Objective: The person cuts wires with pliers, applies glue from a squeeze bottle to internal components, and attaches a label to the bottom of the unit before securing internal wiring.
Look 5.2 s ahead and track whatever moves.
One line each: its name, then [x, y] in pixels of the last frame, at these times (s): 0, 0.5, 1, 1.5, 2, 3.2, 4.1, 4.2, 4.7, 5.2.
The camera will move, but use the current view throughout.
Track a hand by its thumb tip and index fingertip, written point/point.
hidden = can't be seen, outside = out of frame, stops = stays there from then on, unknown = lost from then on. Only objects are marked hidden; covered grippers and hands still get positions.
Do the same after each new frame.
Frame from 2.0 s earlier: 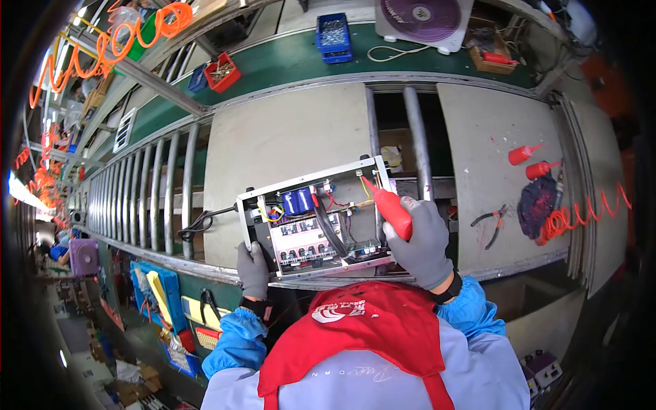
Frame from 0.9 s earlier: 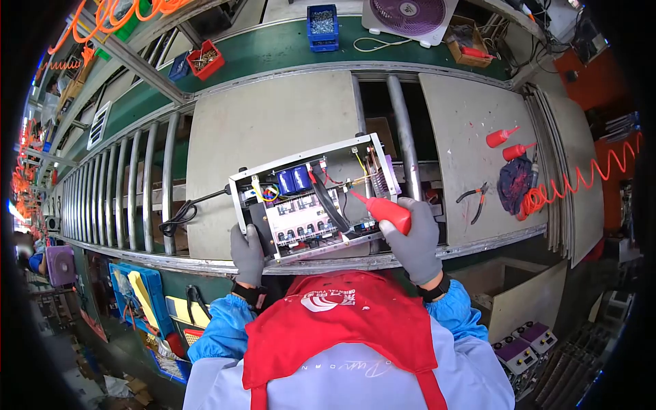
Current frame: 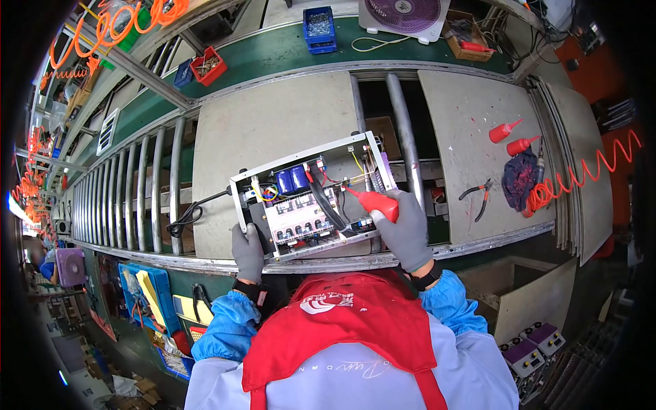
open metal electronic unit with circuit boards: [312, 199] [312, 197] [312, 198] [312, 199] [313, 199] [312, 206] [298, 178] [296, 176] [289, 184] [281, 187]
red glue squeeze bottle: [377, 205] [385, 200] [412, 241] [405, 240] [406, 240] [469, 226] [425, 202] [418, 200] [401, 182] [404, 173]
left hand: [250, 225]/[246, 224] [250, 225]/[246, 225] [250, 225]/[247, 224] [251, 225]/[246, 224] [251, 225]/[246, 224] [304, 247]/[300, 237] [273, 170]/[269, 155] stops
right hand: [377, 213]/[389, 194] [386, 207]/[398, 191] [415, 253]/[427, 230] [408, 251]/[420, 229] [409, 251]/[420, 229] [491, 234]/[476, 218] [421, 217]/[445, 195] [415, 215]/[436, 192] [402, 192]/[419, 168] [406, 182]/[421, 160]

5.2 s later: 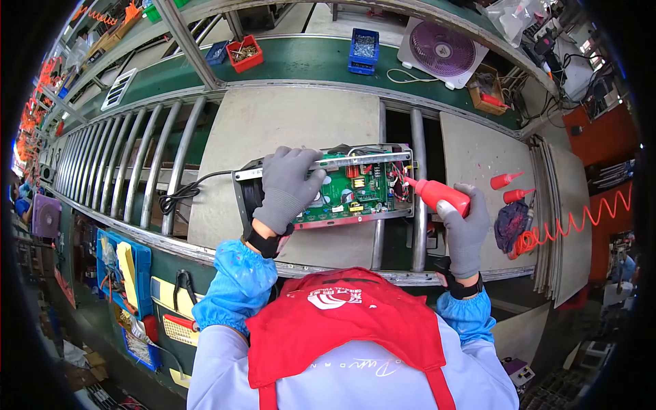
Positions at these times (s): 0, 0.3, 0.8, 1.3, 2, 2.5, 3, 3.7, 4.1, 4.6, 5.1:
open metal electronic unit with circuit boards: [325, 188] [325, 186] [326, 184] [325, 184] [325, 187] [325, 188] [333, 186] [332, 185] [332, 184] [336, 183] [338, 181]
red glue squeeze bottle: [442, 197] [441, 195] [443, 194] [440, 194] [440, 199] [445, 203] [470, 234] [438, 221] [433, 224] [439, 220] [441, 219]
right hand: [444, 205]/[456, 189] [442, 203]/[455, 185] [445, 203]/[459, 184] [440, 203]/[454, 184] [443, 208]/[455, 192] [455, 210]/[462, 197] [476, 247]/[489, 227] [435, 232]/[456, 214] [430, 236]/[451, 220] [438, 231]/[455, 217] [445, 227]/[456, 214]

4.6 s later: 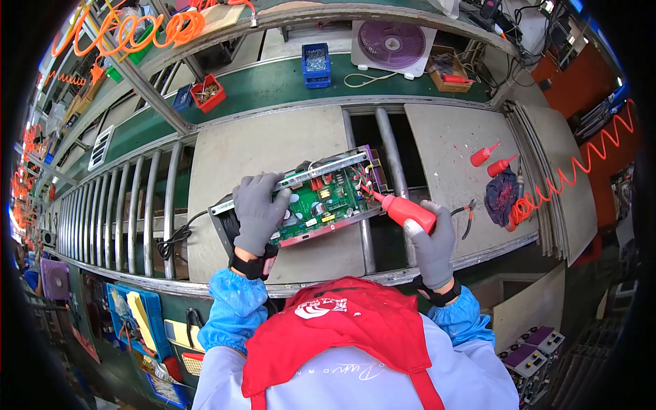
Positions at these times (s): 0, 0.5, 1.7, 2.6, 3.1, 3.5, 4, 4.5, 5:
open metal electronic unit with circuit boards: [300, 200] [302, 198] [302, 198] [302, 198] [301, 197] [301, 197] [295, 196] [283, 188] [276, 181]
red glue squeeze bottle: [408, 212] [410, 211] [405, 218] [407, 215] [408, 214] [409, 214] [420, 212] [439, 213] [408, 192]
left hand: [286, 192]/[281, 177] [286, 191]/[282, 177] [288, 192]/[282, 179] [287, 191]/[282, 178] [287, 192]/[282, 179] [289, 191]/[282, 178] [293, 223]/[288, 208] [301, 220]/[289, 214] [268, 163]/[260, 156]
right hand: [409, 224]/[424, 205] [414, 219]/[426, 203] [404, 229]/[420, 210] [407, 226]/[421, 207] [408, 224]/[422, 205] [409, 222]/[423, 202] [433, 218]/[434, 201] [461, 216]/[448, 215] [420, 202]/[420, 189]

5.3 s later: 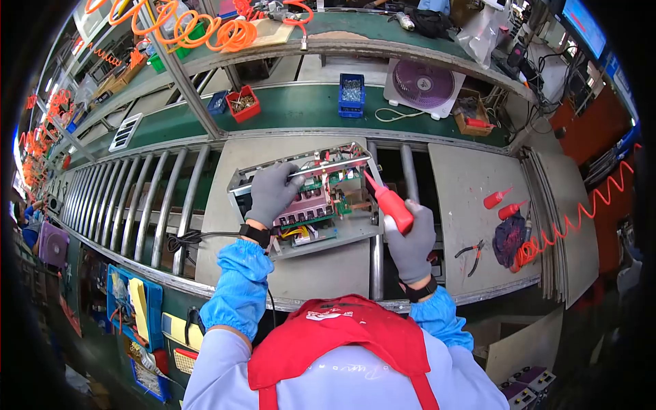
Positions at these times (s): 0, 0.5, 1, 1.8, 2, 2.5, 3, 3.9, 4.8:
red glue squeeze bottle: [394, 207] [382, 199] [383, 200] [386, 209] [381, 211] [381, 208] [379, 209] [371, 208] [387, 218]
right hand: [390, 219]/[408, 204] [378, 210]/[396, 196] [381, 211]/[397, 197] [383, 220]/[401, 205] [378, 222]/[395, 207] [378, 217]/[394, 202] [375, 220]/[394, 206] [368, 219]/[384, 203] [389, 230]/[405, 213]

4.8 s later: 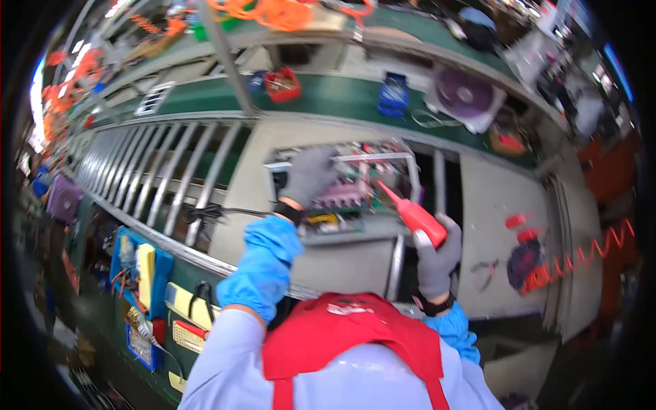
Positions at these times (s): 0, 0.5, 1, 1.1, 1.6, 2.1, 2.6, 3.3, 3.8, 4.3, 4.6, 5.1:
red glue squeeze bottle: [420, 221] [420, 247] [416, 241] [416, 240] [400, 222] [407, 235] [395, 210] [394, 208] [396, 241] [378, 240] [378, 239] [387, 235]
right hand: [420, 233]/[438, 219] [418, 256]/[432, 243] [414, 249]/[426, 236] [414, 247]/[426, 235] [398, 229]/[406, 215] [407, 242]/[418, 226] [392, 218]/[406, 203] [391, 215]/[404, 201] [395, 250]/[410, 232] [375, 248]/[389, 234] [375, 247]/[388, 233] [390, 236]/[398, 227]

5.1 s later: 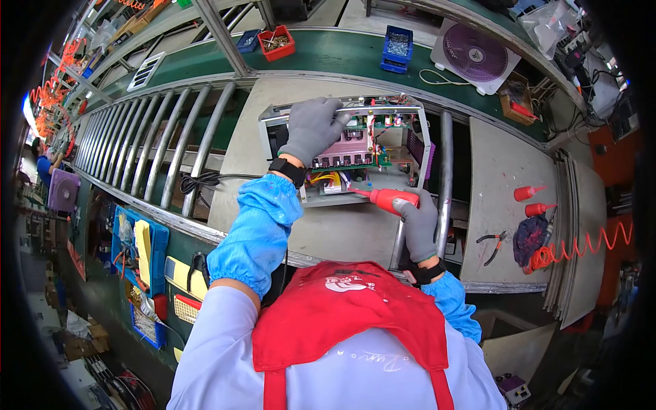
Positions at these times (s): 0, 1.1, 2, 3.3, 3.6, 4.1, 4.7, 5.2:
red glue squeeze bottle: [394, 201] [365, 209] [357, 212] [362, 169] [359, 170] [356, 184] [352, 196] [357, 180]
right hand: [396, 202]/[406, 192] [364, 216]/[375, 198] [356, 223]/[364, 204] [362, 169]/[371, 158] [359, 172]/[368, 156] [354, 188]/[360, 171] [352, 202]/[358, 181] [358, 180]/[368, 168]

